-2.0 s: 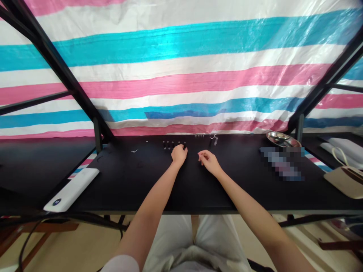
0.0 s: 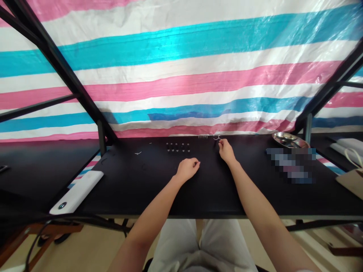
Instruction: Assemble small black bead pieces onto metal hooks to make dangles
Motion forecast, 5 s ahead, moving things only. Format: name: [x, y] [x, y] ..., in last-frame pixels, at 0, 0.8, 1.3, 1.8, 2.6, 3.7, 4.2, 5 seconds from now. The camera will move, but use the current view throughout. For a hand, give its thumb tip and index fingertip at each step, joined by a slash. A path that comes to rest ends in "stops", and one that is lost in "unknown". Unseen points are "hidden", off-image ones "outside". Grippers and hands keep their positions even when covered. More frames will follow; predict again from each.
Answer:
small black stick piece: [216, 144] [199, 157] [198, 156] [197, 154] [198, 153] [198, 156] [199, 151] [195, 147]
small translucent gray sleeve: hidden hidden hidden hidden [208, 151] [201, 156] hidden hidden
left hand: [199, 163]/[199, 165] [200, 159]/[199, 156] [198, 157]/[197, 159] [195, 152]/[194, 158] [196, 152]/[194, 158] [196, 154]/[196, 154] [191, 151]/[192, 153] [193, 154]/[194, 157]
right hand: [219, 144]/[218, 142] [202, 159]/[201, 158] [201, 159]/[197, 155] [213, 147]/[210, 141] [213, 146]/[208, 145] [200, 157]/[201, 146] [199, 152]/[199, 153] [194, 152]/[196, 149]

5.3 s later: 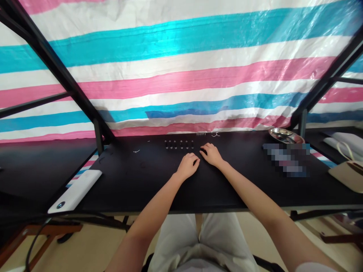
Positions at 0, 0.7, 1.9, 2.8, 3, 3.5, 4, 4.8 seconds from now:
small black stick piece: [192, 144] [192, 144] [192, 144] [192, 144] [192, 144] [196, 146] [199, 149] [200, 150]
left hand: [200, 161]/[201, 163] [203, 166]/[205, 156] unknown
right hand: [201, 151]/[200, 148] [208, 153]/[204, 148] [208, 154]/[204, 148] [199, 149]/[197, 144] [194, 148]/[193, 142] [197, 148]/[195, 146] [206, 154]/[201, 149] [206, 151]/[204, 150]

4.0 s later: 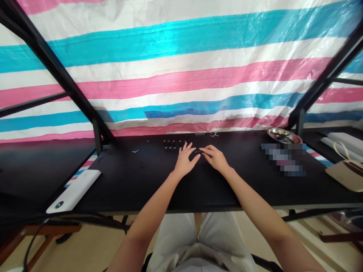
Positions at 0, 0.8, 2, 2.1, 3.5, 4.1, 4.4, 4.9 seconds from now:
small black stick piece: [198, 149] [199, 149] [197, 149] [197, 151] [199, 156] [208, 137] stops
small translucent gray sleeve: hidden hidden [200, 149] [200, 150] [201, 157] [206, 145] [208, 141] [211, 136]
left hand: [199, 155]/[197, 149] [195, 153]/[197, 151] [198, 155]/[197, 152] [199, 155]/[197, 153] [199, 155]/[198, 154] [198, 159]/[199, 160] stops
right hand: [204, 153]/[199, 149] [204, 151]/[202, 150] [205, 149]/[205, 147] [204, 150]/[203, 149] [199, 159]/[202, 161] [209, 138]/[210, 139] [208, 138]/[209, 139] [211, 139]/[210, 139]

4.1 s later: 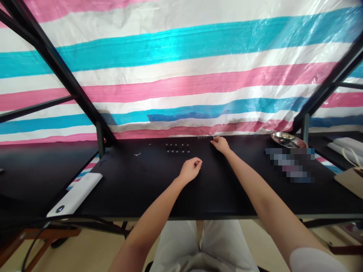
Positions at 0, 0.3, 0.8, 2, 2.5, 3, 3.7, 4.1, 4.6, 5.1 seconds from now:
small translucent gray sleeve: [210, 150] [212, 146] [214, 140] stops
small black stick piece with silver tip: [188, 148] [188, 148] [188, 148] [188, 148] [197, 148] [202, 153] stops
left hand: [201, 163]/[203, 164] [201, 164]/[203, 165] [202, 165]/[204, 164] [193, 160]/[195, 163] [195, 151]/[199, 154] [199, 155]/[196, 153] [200, 157]/[198, 153] [199, 156]/[197, 153] stops
right hand: [212, 142]/[213, 143] [211, 142]/[212, 143] [214, 143]/[213, 143] [187, 153]/[189, 151] [201, 151]/[199, 146] [212, 151]/[209, 143] [206, 152]/[206, 154] stops

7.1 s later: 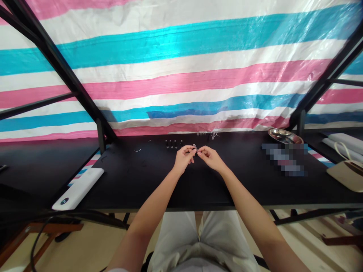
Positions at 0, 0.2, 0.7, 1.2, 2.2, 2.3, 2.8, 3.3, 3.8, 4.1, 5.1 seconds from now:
small black stick piece with silver tip: [196, 150] [196, 153] [197, 155] [210, 138] [209, 138] [209, 138] [209, 138] hidden hidden hidden hidden
small black stick piece with silver tip: [181, 144] [181, 144] [181, 144] [181, 144] [181, 144] [181, 144] [181, 144] [181, 144] [181, 143] [186, 146] [192, 151]
left hand: [197, 150]/[195, 149] [195, 149]/[196, 150] [194, 151]/[197, 150] [197, 156]/[201, 154] [198, 156]/[200, 155] [198, 157]/[201, 156] [197, 157]/[200, 156] [188, 151]/[186, 141] [183, 146]/[183, 142] [186, 146]/[187, 144] [192, 153]/[193, 151]
right hand: [198, 154]/[199, 154] [197, 156]/[198, 156] [198, 158]/[199, 159] [209, 140]/[211, 141] [211, 142]/[211, 141] [212, 142]/[211, 142] [212, 142]/[213, 142] [202, 150]/[203, 152] [200, 152]/[198, 153] [202, 149]/[199, 149] [195, 153]/[194, 154]

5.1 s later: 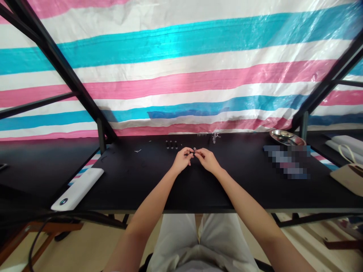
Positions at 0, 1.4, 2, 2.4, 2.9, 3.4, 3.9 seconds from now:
small black stick piece with silver tip: [193, 153] [211, 141] [210, 141] [210, 141] hidden hidden hidden
small black stick piece with silver tip: [176, 144] [176, 144] [176, 144] [176, 144] [176, 144] [175, 142] [188, 148]
left hand: [193, 155]/[193, 153] [193, 155]/[194, 155] [193, 156]/[195, 155] [192, 156]/[195, 155] [183, 151]/[183, 146] [177, 145]/[176, 141] [188, 149]/[187, 147]
right hand: [196, 154]/[194, 155] [209, 144]/[210, 145] [214, 145]/[214, 146] [213, 146]/[215, 146] [209, 148]/[209, 151] [206, 151]/[205, 154] [202, 149]/[201, 146]

